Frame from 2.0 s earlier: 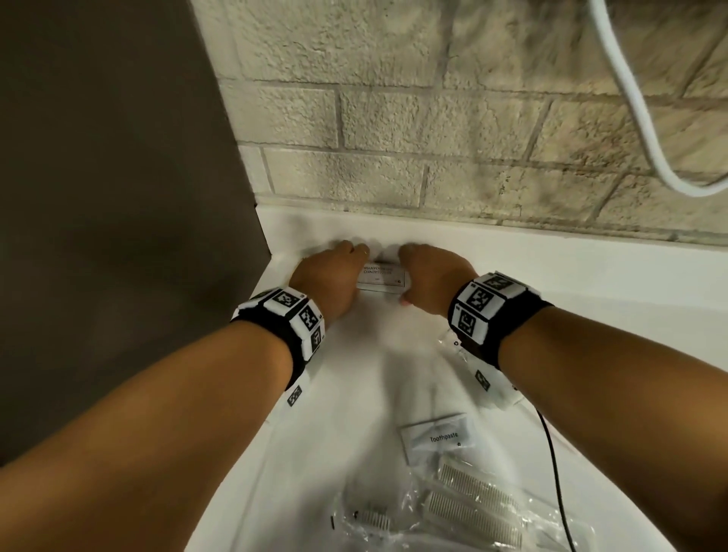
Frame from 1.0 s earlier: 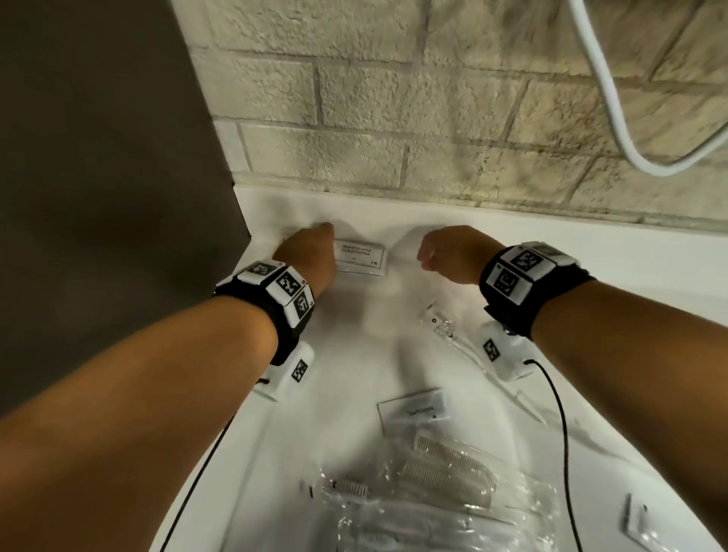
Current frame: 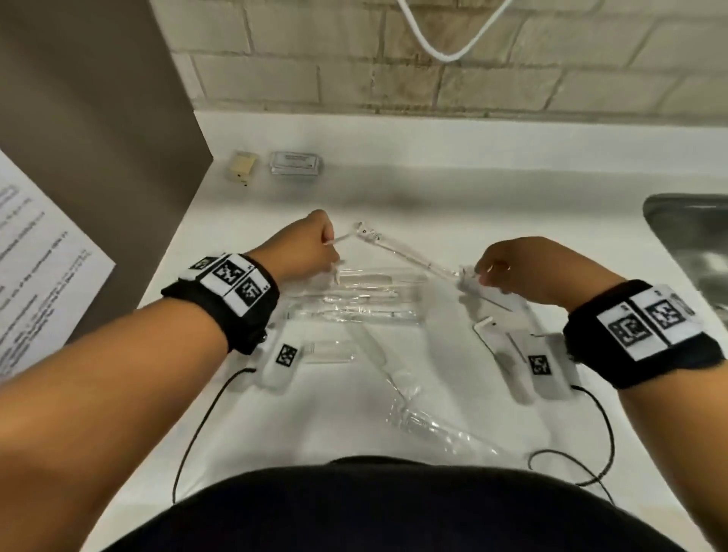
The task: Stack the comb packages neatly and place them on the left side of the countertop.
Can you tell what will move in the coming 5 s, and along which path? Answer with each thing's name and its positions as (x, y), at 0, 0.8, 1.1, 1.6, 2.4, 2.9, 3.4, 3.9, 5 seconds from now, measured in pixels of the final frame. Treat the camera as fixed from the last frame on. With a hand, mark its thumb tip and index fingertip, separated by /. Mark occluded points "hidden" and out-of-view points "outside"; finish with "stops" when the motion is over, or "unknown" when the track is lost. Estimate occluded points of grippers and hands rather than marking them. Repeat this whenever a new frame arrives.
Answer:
stack of white toothpaste sachets: hidden (513, 274) (504, 263) (488, 290) (500, 322) (457, 253) (408, 243) (384, 237) (399, 230)
left hand: (335, 249)/(333, 243) (525, 264)/(501, 272) (507, 271)/(503, 263) (491, 301)/(483, 291) (518, 334)/(516, 314) (451, 251)/(453, 251) (408, 245)/(412, 239) (393, 200)/(402, 216) (378, 247)/(385, 237)
right hand: (483, 276)/(480, 278) (530, 277)/(542, 270) (599, 288)/(616, 312) (582, 307)/(601, 325) (577, 313)/(581, 308) (506, 266)/(507, 239) (435, 242)/(420, 245) (398, 244)/(405, 246) (437, 203)/(432, 206)

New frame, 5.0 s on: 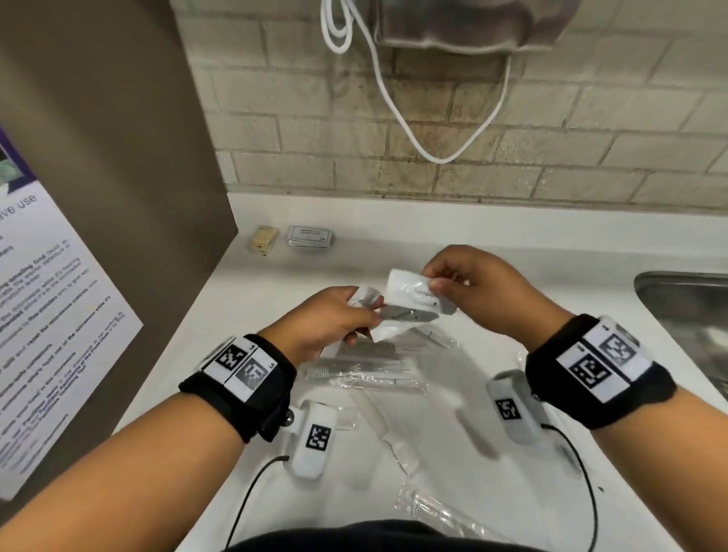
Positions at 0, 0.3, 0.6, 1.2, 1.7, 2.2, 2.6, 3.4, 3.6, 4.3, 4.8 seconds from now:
stack of white toothpaste sachets: (398, 303) (374, 307) (357, 312) (358, 322) (377, 306) (380, 285) (380, 283) (365, 331) (366, 324) (376, 316) (369, 318)
left hand: (380, 317)/(386, 308) (366, 290)/(378, 289) (355, 299)/(359, 281) (354, 281)/(368, 310) (365, 310)/(366, 303) (389, 290)/(390, 276) (381, 285)/(388, 280) (386, 278)/(397, 328) (390, 323)/(400, 319) (379, 321)/(406, 307) (378, 293)/(389, 295)
right hand: (431, 281)/(427, 284) (414, 296)/(402, 296) (399, 292)/(401, 319) (409, 314)/(402, 309) (431, 295)/(427, 269) (406, 267)/(406, 262) (386, 286)/(392, 281) (371, 323)/(350, 283) (370, 341)/(361, 248) (405, 285)/(404, 285) (381, 281)/(387, 276)

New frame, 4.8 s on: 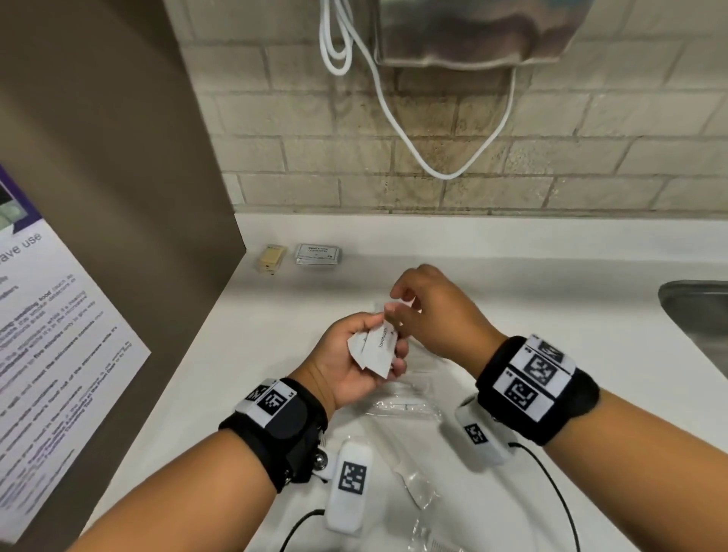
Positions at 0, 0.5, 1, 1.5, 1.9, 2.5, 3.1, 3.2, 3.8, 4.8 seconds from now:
stack of white toothpaste sachets: (375, 344) (347, 331) (372, 337) (371, 346) (385, 312) (384, 290) (384, 289) (382, 287) (375, 252) (375, 257)
left hand: (384, 318)/(396, 319) (344, 295)/(352, 306) (392, 337)/(396, 307) (387, 356)/(397, 336) (377, 307)/(378, 302) (381, 284)/(375, 279) (374, 293)/(371, 287) (372, 288)/(370, 285) (365, 256)/(369, 250) (373, 269)/(365, 257)
right hand: (387, 305)/(393, 299) (366, 330)/(368, 333) (361, 391)/(358, 266) (380, 343)/(358, 311) (402, 308)/(392, 297) (394, 281)/(394, 279) (396, 296)/(395, 287) (394, 292)/(394, 284) (387, 254)/(377, 247) (395, 268)/(395, 266)

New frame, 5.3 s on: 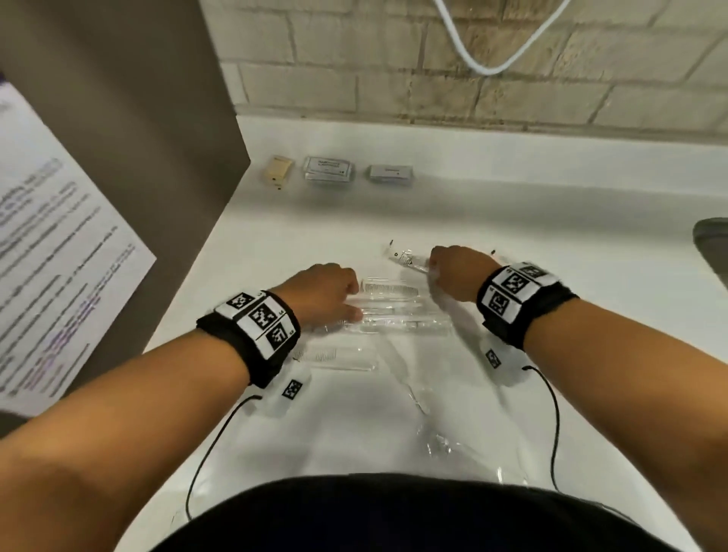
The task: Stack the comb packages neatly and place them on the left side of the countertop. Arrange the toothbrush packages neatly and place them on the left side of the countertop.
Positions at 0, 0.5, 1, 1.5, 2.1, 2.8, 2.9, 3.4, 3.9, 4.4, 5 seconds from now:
wrapped white toothbrush: (375, 307) (329, 272) (438, 355) (518, 476) (619, 393) (624, 243) (630, 227) (618, 202) (482, 148) (482, 147) (493, 123)
wrapped white toothbrush: (430, 267) (392, 301) (465, 265) (556, 347) (606, 256) (593, 213) (619, 199) (551, 213) (501, 196) (550, 200) (550, 200)
wrapped white toothbrush: (392, 324) (367, 326) (459, 260) (547, 351) (596, 257) (575, 215) (598, 202) (524, 221) (496, 200) (478, 189) (473, 211)
wrapped white toothbrush: (582, 373) (582, 373) (582, 373) (582, 373) (594, 243) (578, 210) (602, 199) (533, 218) (500, 196) (494, 183) (497, 204)
wrapped white toothbrush: hidden (545, 282) (545, 282) (545, 282) (609, 250) (641, 207) (676, 192) (634, 185) (547, 149) (555, 104) (555, 104)
left hand: (363, 314)/(356, 292) (309, 284)/(304, 272) (419, 377)/(400, 361) (471, 456)/(477, 442) (514, 384)/(516, 376) (521, 265)/(511, 254) (516, 246)/(515, 238) (499, 217)/(524, 209) (437, 194)/(435, 204) (451, 215)/(443, 189) (444, 221)/(438, 191)
right hand: (439, 275)/(439, 269) (395, 317)/(404, 306) (496, 295)/(488, 285) (614, 341)/(581, 325) (636, 281)/(633, 272) (570, 240)/(581, 239) (581, 220)/(592, 214) (513, 230)/(498, 220) (485, 206)/(495, 212) (458, 207)/(445, 209) (495, 197)/(503, 205)

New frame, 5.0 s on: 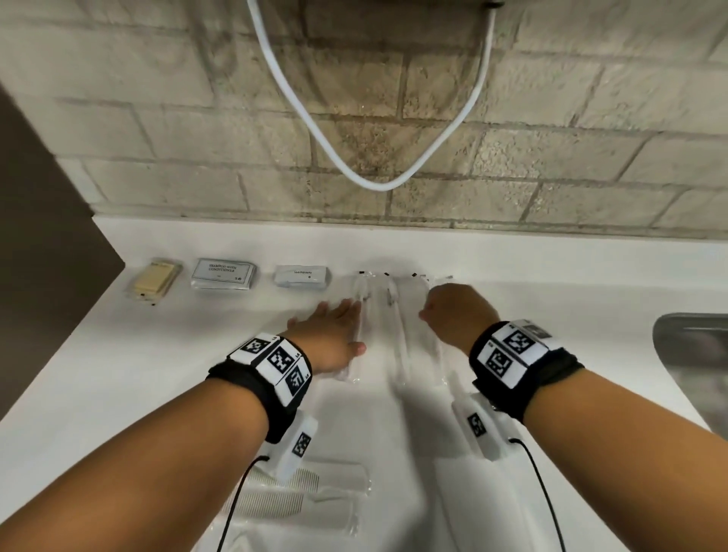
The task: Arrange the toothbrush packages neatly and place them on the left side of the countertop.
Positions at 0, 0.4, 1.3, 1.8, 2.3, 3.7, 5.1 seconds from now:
wrapped white toothbrush: (439, 290) (439, 290) (439, 290) (439, 290) (439, 290) (439, 290) (454, 331)
wrapped white toothbrush: (398, 327) (378, 323) (362, 319) (371, 320) stops
wrapped white toothbrush: (427, 319) (436, 301) (436, 301) (434, 304) (400, 320) (391, 318) (388, 323)
wrapped white toothbrush: (441, 299) (441, 299) (441, 299) (452, 305) (424, 299) (409, 312) (403, 326)
left hand: (362, 345)/(356, 301) (369, 338)/(360, 303) (358, 335)/(352, 296) (370, 346)/(375, 308) (369, 343)/(371, 305) (391, 355)/(396, 315) (363, 336)/(373, 301)
right hand: (423, 310)/(435, 318) (380, 321)/(391, 323) (369, 323)/(363, 293) (443, 299)/(442, 306) (403, 315)/(397, 307) (404, 327)/(414, 337) (465, 338)/(440, 303)

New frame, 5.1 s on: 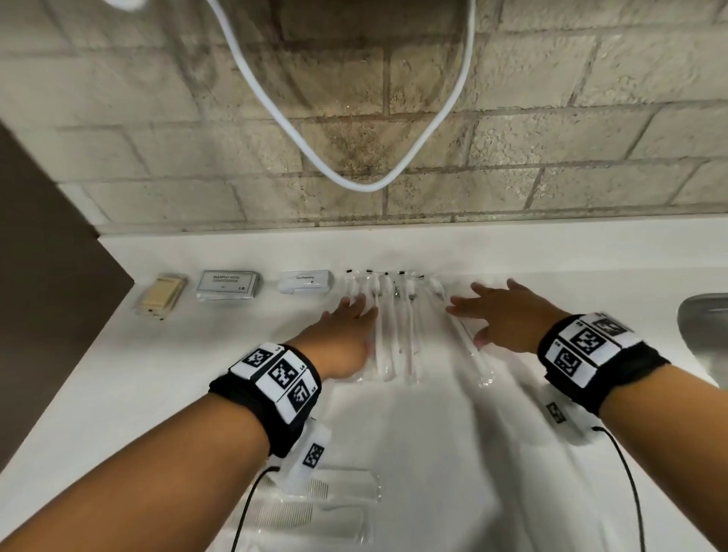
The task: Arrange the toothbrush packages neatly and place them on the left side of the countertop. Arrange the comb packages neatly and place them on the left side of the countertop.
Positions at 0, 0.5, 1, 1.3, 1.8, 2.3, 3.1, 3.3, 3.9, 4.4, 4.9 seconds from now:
wrapped white toothbrush: (458, 329) (443, 329) (432, 328) stops
bunch of wrapped white combs: (313, 503) (313, 503) (313, 503) (313, 503) (313, 503) (313, 503) (294, 523) (325, 491) (329, 498) (422, 427) (590, 400)
wrapped white comb: hidden hidden hidden hidden hidden outside outside outside outside outside (648, 400)
wrapped white comb: hidden hidden hidden hidden hidden outside outside outside outside (554, 544) (596, 422)
left hand: (367, 339)/(376, 303) (361, 350)/(363, 305) (364, 350)/(361, 306) (367, 348)/(361, 307) (362, 350)/(356, 327) outside outside outside/(290, 467) outside/(300, 540) (439, 461)/(453, 445) (630, 359)/(660, 384)
right hand: (473, 334)/(445, 300) (447, 338)/(431, 299) (437, 342)/(424, 299) (436, 336)/(420, 297) (439, 334)/(424, 315) outside outside outside outside outside (625, 435)/(591, 402)

